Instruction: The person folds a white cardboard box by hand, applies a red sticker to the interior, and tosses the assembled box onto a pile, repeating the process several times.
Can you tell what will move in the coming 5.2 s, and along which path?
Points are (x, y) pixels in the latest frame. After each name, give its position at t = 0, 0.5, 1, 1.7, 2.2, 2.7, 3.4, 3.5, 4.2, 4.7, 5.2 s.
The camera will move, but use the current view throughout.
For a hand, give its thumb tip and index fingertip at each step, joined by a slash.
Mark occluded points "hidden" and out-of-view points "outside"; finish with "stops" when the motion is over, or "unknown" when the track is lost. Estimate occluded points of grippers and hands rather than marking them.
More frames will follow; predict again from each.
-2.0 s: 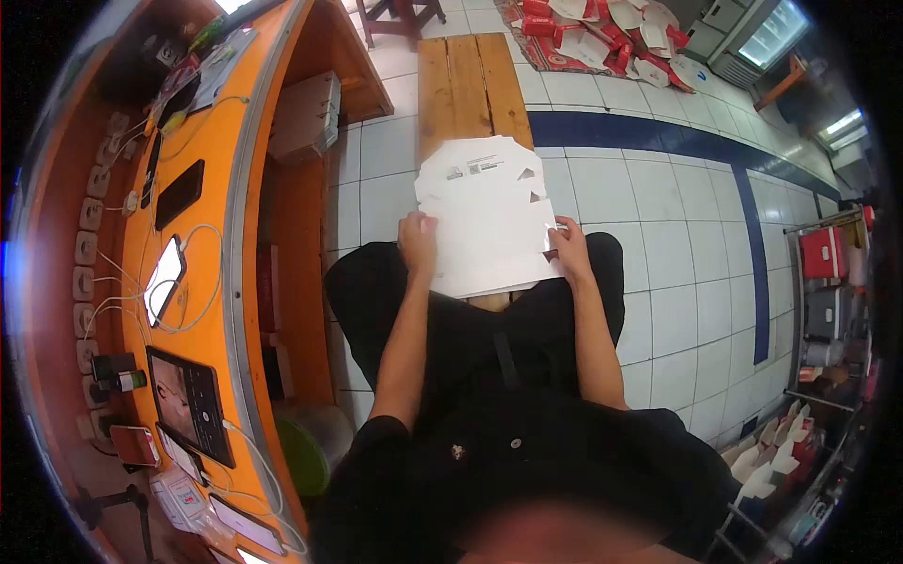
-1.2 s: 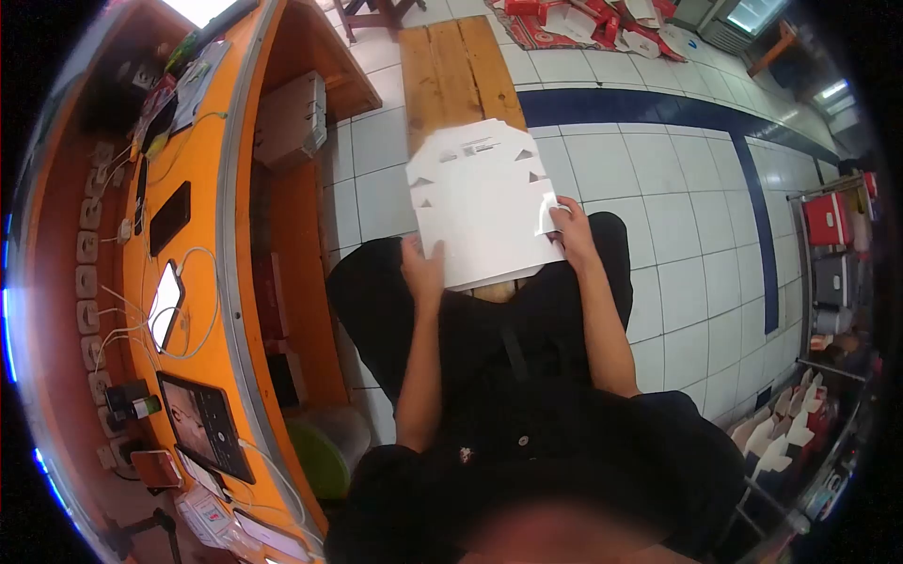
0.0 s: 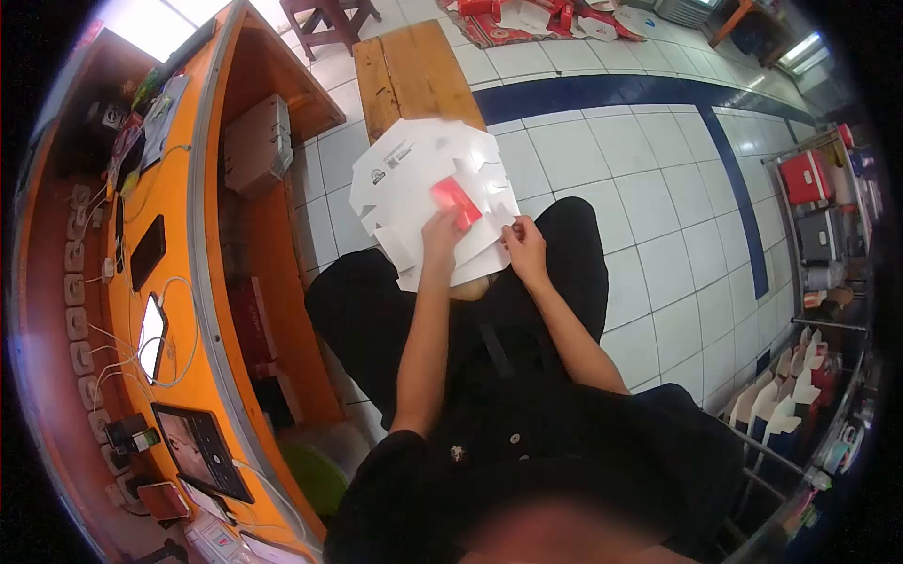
white and red cardboard box: (430, 195) (435, 198) (434, 187) (409, 194) (416, 188) (417, 183) (421, 196) (434, 202) (451, 210) stops
left hand: (456, 207)/(461, 205) (480, 224)/(480, 221) (374, 229)/(376, 238) (403, 211)/(405, 212) (415, 220)/(420, 220) (424, 224)/(422, 219) (372, 235)/(388, 232) (374, 233)/(383, 232) (423, 247)/(422, 250) (419, 242)/(415, 249) (414, 246)/(417, 254)
right hand: (503, 230)/(508, 222) (489, 224)/(489, 221) (505, 214)/(505, 208) (445, 270)/(441, 248) (452, 245)/(460, 249) (448, 250)/(453, 247) (440, 263)/(441, 248) (439, 265)/(439, 253) (433, 254)/(435, 241) (427, 250)/(422, 238) (422, 256)/(417, 243)

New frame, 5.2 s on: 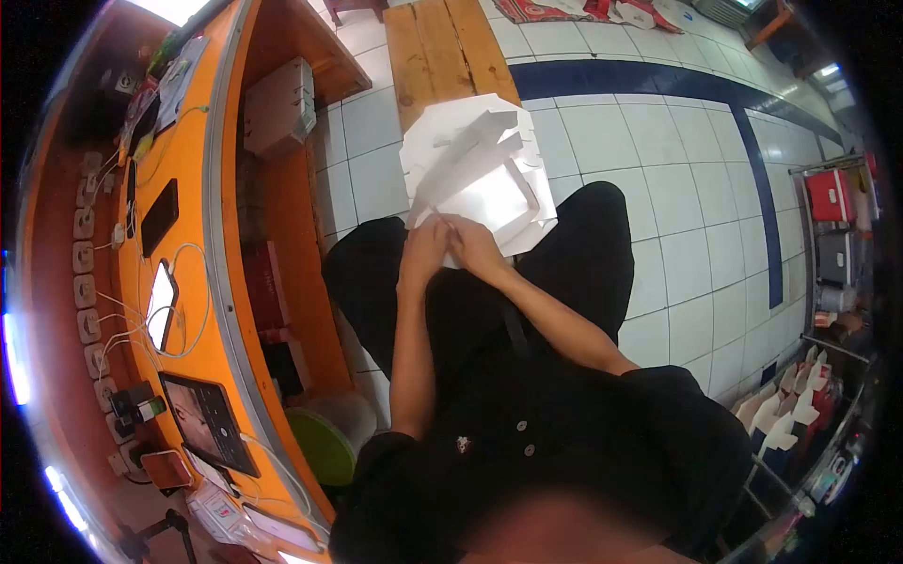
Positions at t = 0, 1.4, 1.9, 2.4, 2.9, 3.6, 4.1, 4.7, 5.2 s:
white and red cardboard box: (477, 183) (449, 191) (448, 197) (447, 197) (479, 216) hidden hidden hidden hidden
white and red cardboard box: hidden (476, 125) (476, 125) (476, 125) (476, 125) (471, 178) (471, 180) (470, 181) (469, 170)
left hand: (442, 219)/(443, 227) (493, 203)/(497, 210) (453, 205)/(451, 196) (429, 252)/(423, 255) (351, 252)/(336, 242) (438, 236)/(416, 225) (423, 232)/(406, 220) (442, 230)/(441, 204) (496, 180)/(496, 185)
right hand: (449, 230)/(445, 216) (498, 186)/(503, 191) (494, 207)/(505, 188) (500, 234)/(502, 233) (551, 204)/(545, 186) (521, 204)/(547, 185) (531, 195)/(541, 175) (495, 212)/(504, 187) (520, 208)/(523, 181)

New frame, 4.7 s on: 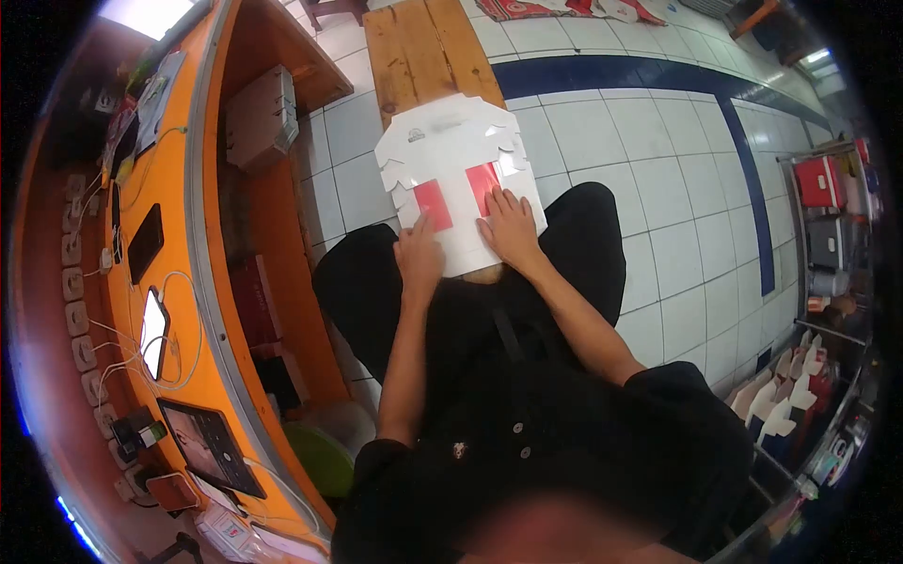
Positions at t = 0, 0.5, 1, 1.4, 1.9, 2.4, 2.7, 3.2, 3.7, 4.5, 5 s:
white and red cardboard box: (457, 188) (455, 177) (441, 167) (456, 176) (436, 189) (419, 183) (421, 172) (435, 164) (451, 182) (468, 191) (466, 190)
left hand: (430, 240)/(429, 213) (483, 186)/(483, 191) (486, 193)/(486, 185) (498, 212)/(496, 198) (407, 210)/(418, 211) (419, 200)/(418, 203) (426, 200)/(426, 204) (449, 211)/(443, 211) (400, 207)/(410, 211) (431, 225)/(429, 228) (432, 231)/(427, 243)
right hand: (483, 219)/(491, 193) (508, 214)/(511, 187) (508, 215)/(507, 210) (508, 200)/(512, 198) (512, 203)/(511, 192) (469, 259)/(466, 233) (466, 247)/(471, 243) (467, 239)/(474, 237) (456, 250)/(460, 240) (442, 249)/(436, 225) (499, 159)/(505, 157)

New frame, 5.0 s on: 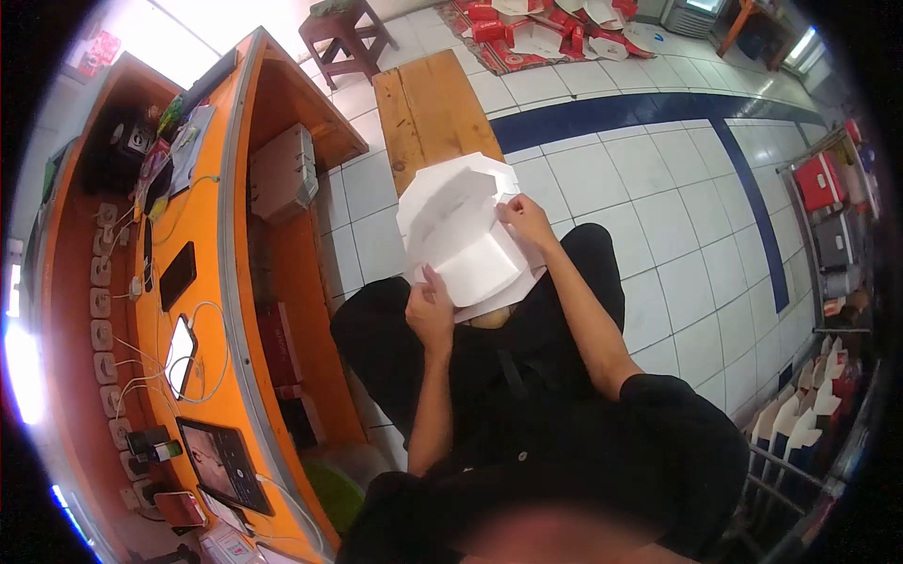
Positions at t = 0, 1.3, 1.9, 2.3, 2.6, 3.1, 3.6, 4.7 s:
white and red cardboard box: (470, 240) (445, 254) (447, 264) (454, 260) (457, 256) outside hidden hidden
white and red cardboard box: hidden (457, 188) (457, 188) (457, 188) (457, 188) (457, 188) (467, 234) (460, 237)
left hand: (438, 277)/(435, 289) (484, 256)/(491, 257) (437, 290)/(432, 276) (440, 313)/(436, 312) (396, 304)/(376, 287) (376, 304)/(365, 293) (436, 290)/(411, 278) (451, 290)/(429, 264)
right hand: (499, 209)/(505, 207) (487, 235)/(493, 239) (495, 284)/(494, 262) (501, 288)/(505, 281) (501, 300)/(515, 292) outside (516, 260)/(538, 238) (484, 270)/(491, 247)

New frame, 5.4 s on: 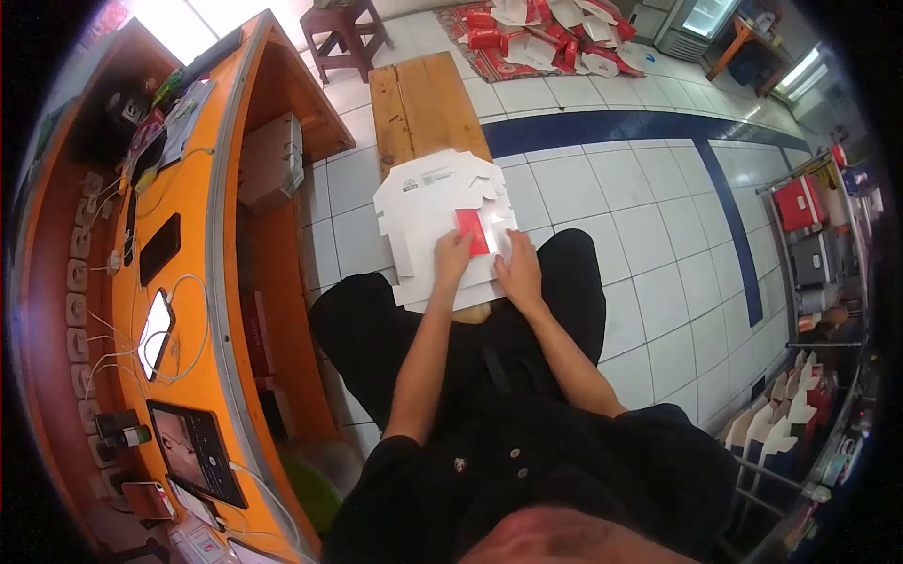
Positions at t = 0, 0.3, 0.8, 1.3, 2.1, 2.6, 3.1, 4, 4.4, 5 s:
white and red cardboard box: (442, 226) (424, 218) (439, 216) (432, 219) (407, 215) (423, 204) (441, 226) (452, 240) (444, 242) (444, 243)
left hand: (470, 233)/(470, 237) (462, 231)/(465, 233) (480, 248)/(482, 245) (394, 252)/(399, 257) (411, 244)/(413, 240) (432, 250)/(432, 251) (400, 250)/(400, 251) (413, 261)/(413, 270) (482, 253)/(467, 259) (482, 238)/(483, 243)
right hand: (502, 257)/(510, 232) (498, 254)/(499, 248) (489, 250)/(490, 246) (499, 244)/(498, 234) (442, 287)/(444, 279) (446, 269)/(452, 267) (443, 279)/(444, 273) (491, 204)/(502, 192) (489, 215)/(492, 215) (488, 215)/(492, 219)

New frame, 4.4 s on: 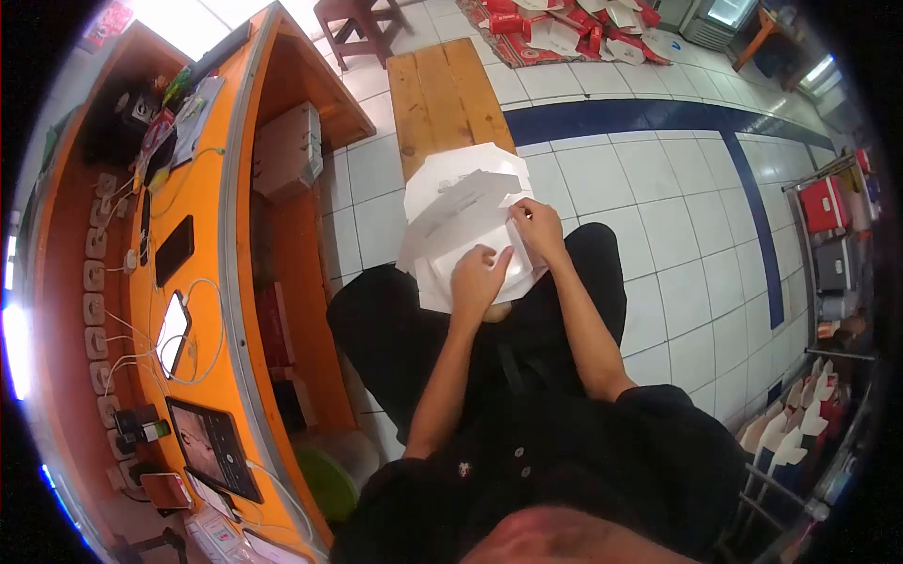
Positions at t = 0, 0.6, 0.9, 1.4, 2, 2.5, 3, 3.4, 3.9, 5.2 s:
white and red cardboard box: (466, 237) (466, 237) (464, 237) (464, 243) (465, 244) (498, 137) hidden hidden hidden hidden
white and red cardboard box: hidden hidden hidden (474, 179) (474, 179) (474, 179) (472, 227) (470, 227) (469, 225) (463, 216)
left hand: (504, 252)/(489, 257) (505, 234)/(506, 239) (505, 234)/(506, 238) (498, 235)/(499, 239) (450, 295)/(445, 299) (376, 302)/(355, 288) (431, 273)/(411, 265) (440, 274)/(419, 262) (479, 275)/(446, 251) (505, 245)/(509, 243)
right hand: (513, 210)/(516, 211) (511, 210)/(516, 214) (508, 214)/(514, 217) (507, 239)/(516, 234) (511, 274)/(521, 271) (561, 137)/(557, 120) (517, 250)/(546, 224) (529, 243)/(531, 225) (496, 263)/(501, 241) (513, 247)/(514, 242)

